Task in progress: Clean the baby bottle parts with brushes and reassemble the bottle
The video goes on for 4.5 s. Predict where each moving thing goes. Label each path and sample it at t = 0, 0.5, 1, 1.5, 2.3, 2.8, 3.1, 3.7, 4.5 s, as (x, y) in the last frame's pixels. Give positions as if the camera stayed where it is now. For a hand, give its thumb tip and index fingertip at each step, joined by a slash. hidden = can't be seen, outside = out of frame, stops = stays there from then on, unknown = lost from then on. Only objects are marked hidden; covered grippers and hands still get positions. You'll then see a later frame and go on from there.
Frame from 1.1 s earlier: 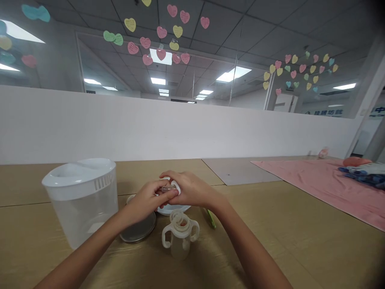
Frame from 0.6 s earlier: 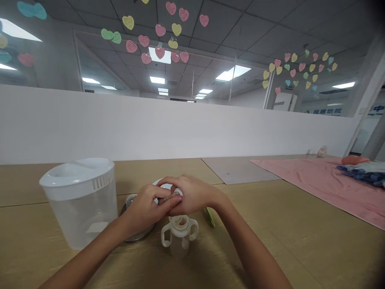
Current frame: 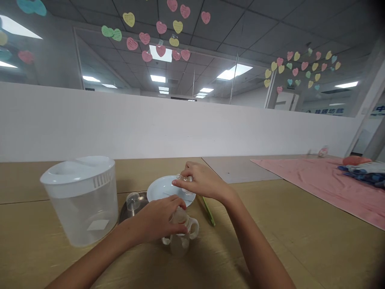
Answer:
white collar ring with nipple: (185, 178) (183, 210) (178, 209) (180, 210) (180, 210) (180, 211) (179, 209) (180, 213) (178, 213)
baby bottle with handles: (179, 238) (180, 235) (179, 231) stops
left hand: (188, 227)/(185, 212) (183, 234)/(180, 217) (183, 227)/(184, 209) (181, 228)/(184, 207) (178, 227)/(185, 210) (178, 228)/(182, 211) (178, 228)/(183, 210) (174, 227)/(178, 215) (174, 226)/(177, 211)
right hand: (175, 182)/(189, 189) (179, 214)/(178, 210) (180, 207)/(174, 206) (185, 203)/(177, 207) (176, 205)/(188, 203) (180, 206)/(187, 206) (179, 220)/(181, 206) (170, 214)/(176, 205) (166, 220)/(174, 204)

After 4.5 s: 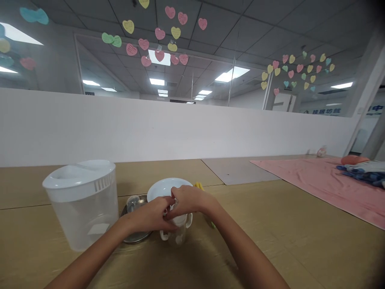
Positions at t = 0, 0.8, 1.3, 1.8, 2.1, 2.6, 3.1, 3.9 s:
clear dome bottle cap: (133, 204) (134, 204) (166, 185) (176, 185) (176, 190) (177, 201) (177, 206) (176, 208)
left hand: (175, 229)/(177, 214) (140, 201)/(139, 206) (160, 189)/(163, 174) (180, 217)/(170, 174) (183, 221)/(177, 189) (180, 224)/(177, 216) (178, 224)/(176, 216) (177, 231)/(179, 205)
right hand: (167, 223)/(174, 206) (169, 222)/(176, 204) (162, 207)/(165, 185) (171, 202)/(172, 183) (175, 207)/(175, 189) (178, 219)/(173, 197) (178, 225)/(173, 204) (178, 224)/(171, 208)

